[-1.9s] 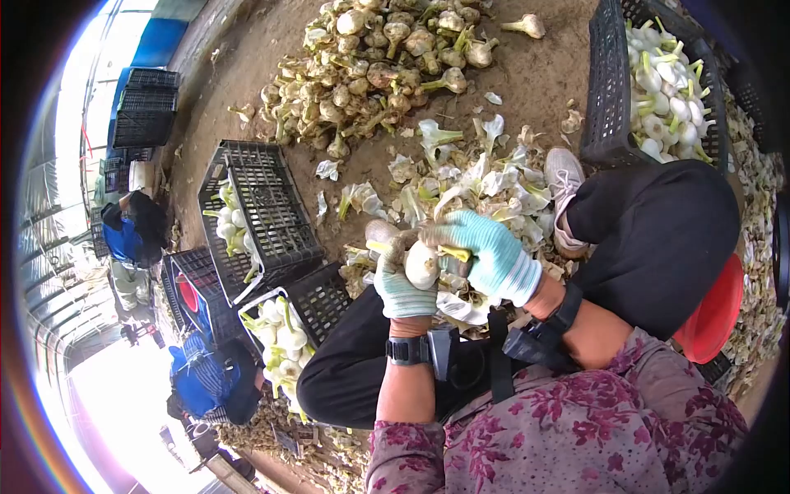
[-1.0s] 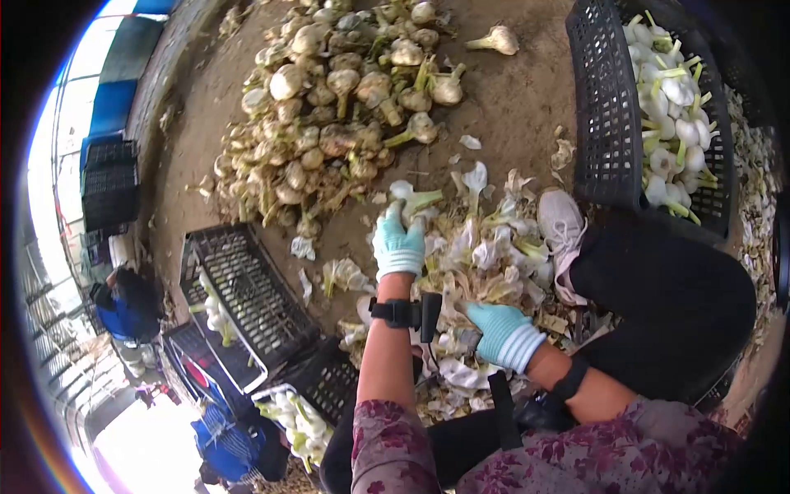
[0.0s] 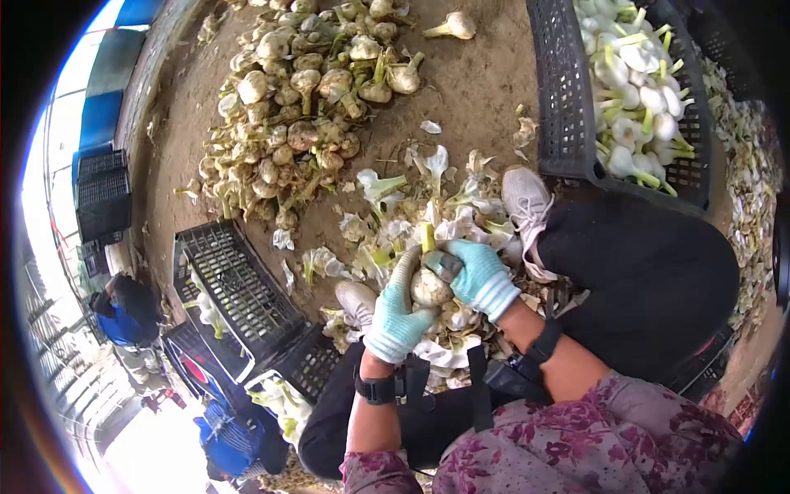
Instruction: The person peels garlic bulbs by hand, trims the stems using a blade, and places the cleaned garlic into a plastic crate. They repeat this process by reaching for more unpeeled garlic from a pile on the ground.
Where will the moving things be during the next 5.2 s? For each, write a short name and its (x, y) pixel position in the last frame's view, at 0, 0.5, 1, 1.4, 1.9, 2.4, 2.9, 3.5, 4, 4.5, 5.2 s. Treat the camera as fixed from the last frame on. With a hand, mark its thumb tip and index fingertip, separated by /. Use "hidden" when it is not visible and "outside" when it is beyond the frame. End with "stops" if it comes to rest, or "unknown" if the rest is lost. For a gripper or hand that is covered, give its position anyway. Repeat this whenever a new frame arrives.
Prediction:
garlic bulb: (430, 287) (413, 358) (402, 370) (387, 361) (389, 392) (388, 400) (390, 381) (389, 380) (396, 388) (384, 378) (240, 365)
small dark blade: (447, 264) (436, 342) (432, 351) (428, 373) (433, 347) (428, 366) (422, 383) (426, 388) (433, 386) (457, 291) (431, 345)
left hand: (442, 307)/(415, 250) (429, 385)/(405, 324) (356, 385)/(390, 353) (358, 357)/(378, 337) (387, 425)/(368, 368) (371, 433)/(375, 377) (395, 415)/(376, 355) (385, 411)/(371, 360) (373, 418)/(385, 366) (342, 386)/(369, 353) (230, 387)/(235, 355)
right hand: (429, 257)/(442, 262) (423, 345)/(432, 333) (420, 351)/(411, 342) (417, 369)/(403, 365) (424, 340)/(408, 314) (436, 326)/(419, 304) (417, 382)/(417, 362) (421, 384)/(420, 370) (419, 384)/(403, 370) (453, 293)/(446, 284) (432, 345)/(425, 335)

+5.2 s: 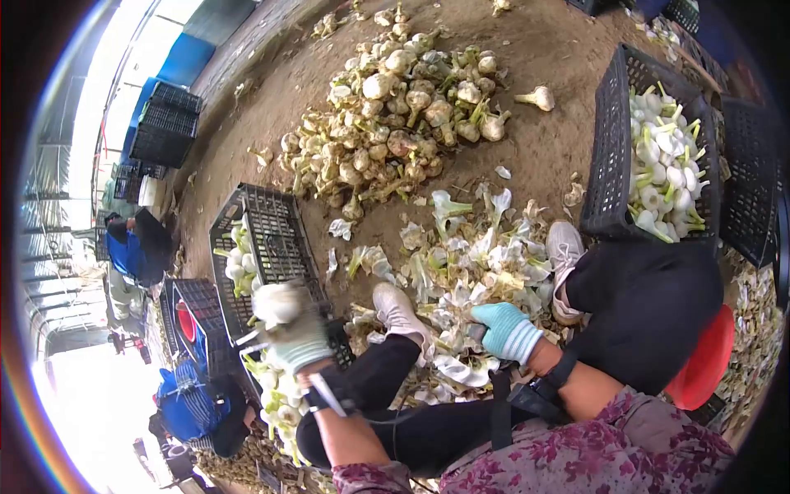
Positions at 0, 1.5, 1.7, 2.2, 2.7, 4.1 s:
garlic bulb: hidden (483, 297) (474, 314) (450, 315) (426, 337) (417, 349)
small dark blade: (475, 331) (500, 284) (495, 301) (495, 323) (507, 295) (467, 369)
left hand: (260, 316)/(277, 292) (501, 312)/(479, 269) (495, 330)/(478, 290) (439, 326)/(451, 298) (423, 355)/(423, 313) (367, 332)/(411, 311)
right hand: (477, 330)/(471, 321) (483, 274)/(500, 289) (485, 296)/(497, 303) (492, 317)/(485, 294) (503, 298)/(499, 282) (457, 357)/(437, 326)

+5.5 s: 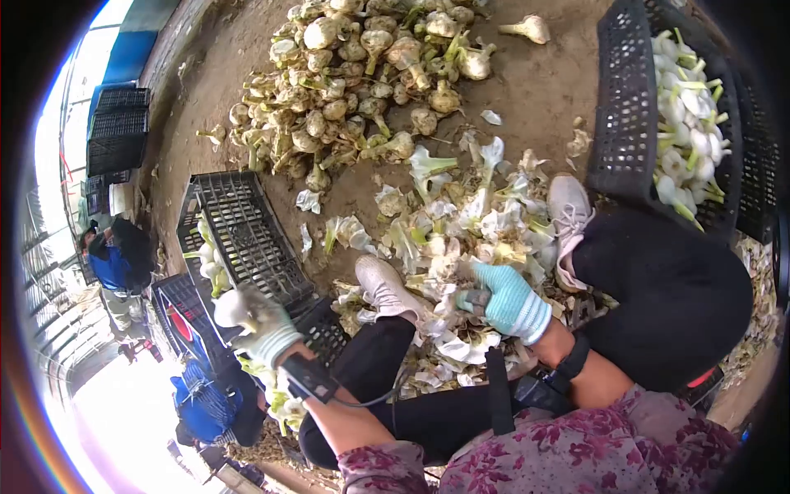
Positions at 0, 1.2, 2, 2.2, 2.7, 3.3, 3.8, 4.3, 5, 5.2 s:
garlic bulb: (399, 147) (471, 289) (444, 330) (438, 330) (425, 342) (427, 347) (415, 342) (424, 330) (425, 336) (428, 340)
small dark blade: (474, 299) (493, 277) (491, 337) (490, 340) (498, 300) (460, 364) (473, 343) (460, 342) (472, 344) (456, 374)
left hand: (260, 311)/(250, 289) (487, 299)/(463, 263) (429, 363)/(446, 325) (407, 354)/(419, 320) (391, 355)/(403, 340) (430, 362)/(426, 339) (350, 354)/(369, 329) (419, 346)/(426, 331) (403, 338)/(399, 328) (404, 333)/(399, 324)
right hand: (467, 290)/(452, 281) (480, 268)/(495, 271) (485, 339)/(482, 313) (481, 338)/(480, 338) (483, 309)/(484, 304) (445, 369)/(460, 345) (456, 348)/(453, 321) (444, 342)/(459, 340) (468, 341)/(473, 301) (462, 359)/(441, 339)

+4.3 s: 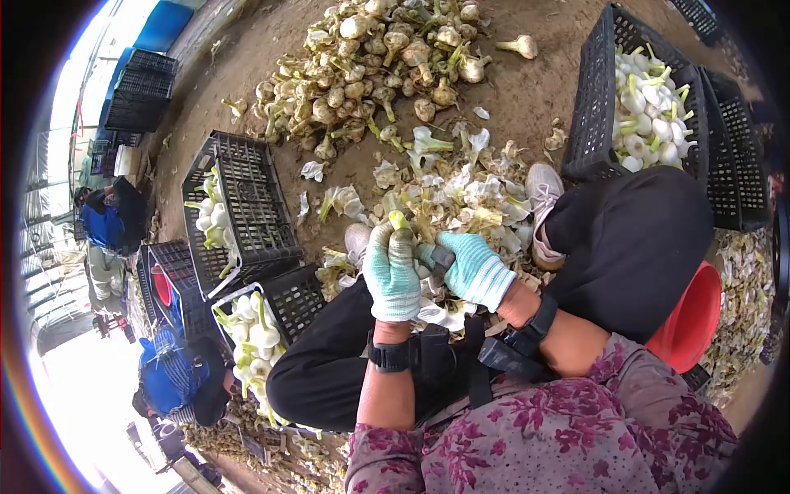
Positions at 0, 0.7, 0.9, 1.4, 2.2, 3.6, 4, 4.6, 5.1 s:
garlic bulb: (405, 247) (405, 259) (407, 260) (364, 262) (359, 271) hidden hidden hidden hidden
garlic bulb: (425, 109) (425, 109) (425, 109) (425, 109) (425, 109) (434, 134) (451, 206) (429, 236) (411, 236)
small dark blade: (437, 257) (448, 266) (432, 277) hidden hidden (488, 192) (479, 199) (462, 233) (465, 243)
left hand: (401, 230)/(408, 229) (386, 236)/(384, 231) (388, 235)/(384, 231) (317, 237)/(340, 229) (318, 243)/(348, 237) (445, 139)/(433, 121) (472, 210)/(460, 185) (408, 230)/(426, 216) (379, 228)/(404, 219)
right hand: (423, 252)/(437, 259) (445, 261)/(451, 224) (439, 266)/(420, 231) (454, 278)/(449, 271) (441, 287)/(438, 274) (481, 182)/(473, 179) (465, 184)/(472, 204) (462, 226)/(464, 214) (454, 241)/(451, 243)

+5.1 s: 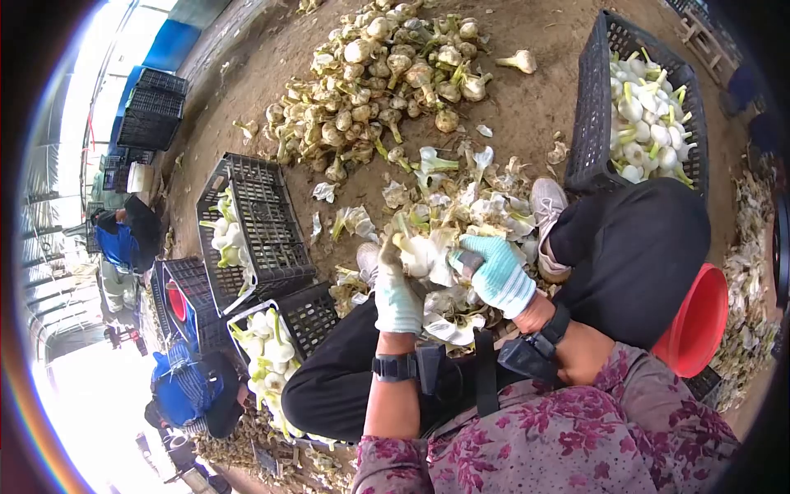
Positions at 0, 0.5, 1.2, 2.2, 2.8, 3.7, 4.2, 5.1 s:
garlic bulb: (416, 256) (398, 277) (417, 272) (291, 261) (405, 209) hidden hidden hidden
small garlic bulb: (396, 154) (396, 154) (396, 154) (396, 154) (396, 154) (400, 159) (460, 223) (449, 241)
small dark blade: (467, 261) (462, 249) (459, 263) (437, 266) (422, 288) (477, 212) (480, 213) (485, 236)
left hand: (386, 249)/(410, 239) (369, 271)/(385, 248) (401, 257)/(403, 243) (295, 256)/(306, 240) (383, 222)/(394, 211) (410, 165)/(412, 153) (475, 231)/(459, 197) (411, 216)/(444, 211)
right hand: (456, 260)/(453, 261) (462, 234)/(461, 208) (442, 261)/(440, 253) (422, 263)/(420, 235) (423, 271)/(421, 260) (468, 204)/(466, 203) (472, 202)/(478, 208) (481, 227)/(481, 212)

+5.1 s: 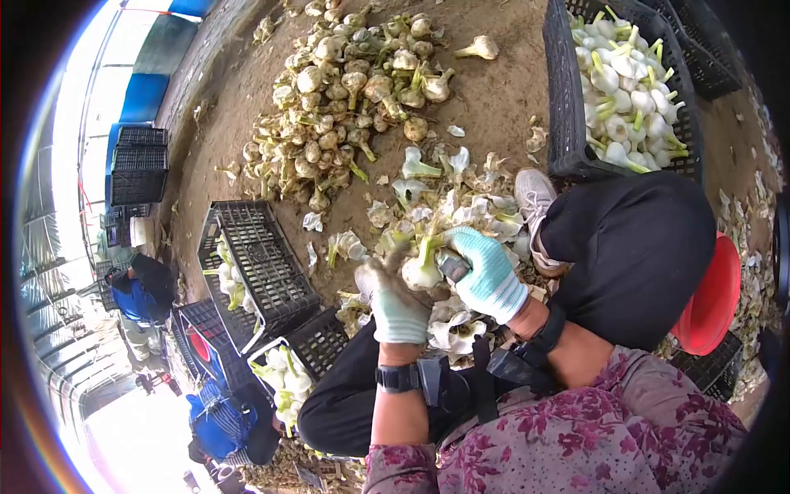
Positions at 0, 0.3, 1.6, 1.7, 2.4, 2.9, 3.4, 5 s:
small garlic bulb: (420, 273) (409, 258) (410, 280) (411, 276) (411, 253) (394, 252) (451, 128) hidden
small dark blade: (453, 266) (455, 265) (442, 285) (443, 285) (442, 267) (451, 243) hidden hidden
left hand: (374, 260)/(411, 242) (396, 268)/(403, 248) (412, 289)/(403, 261) (413, 282)/(405, 258) (416, 254)/(412, 237) (363, 242)/(393, 223) (401, 108)/(440, 102) (435, 324)/(414, 277)
right hand: (447, 257)/(446, 240) (445, 256)/(439, 247) (435, 280)/(443, 264) (437, 276)/(446, 263) (434, 260)/(445, 246) (450, 229)/(440, 196) (450, 243)/(451, 237) (433, 295)/(430, 287)

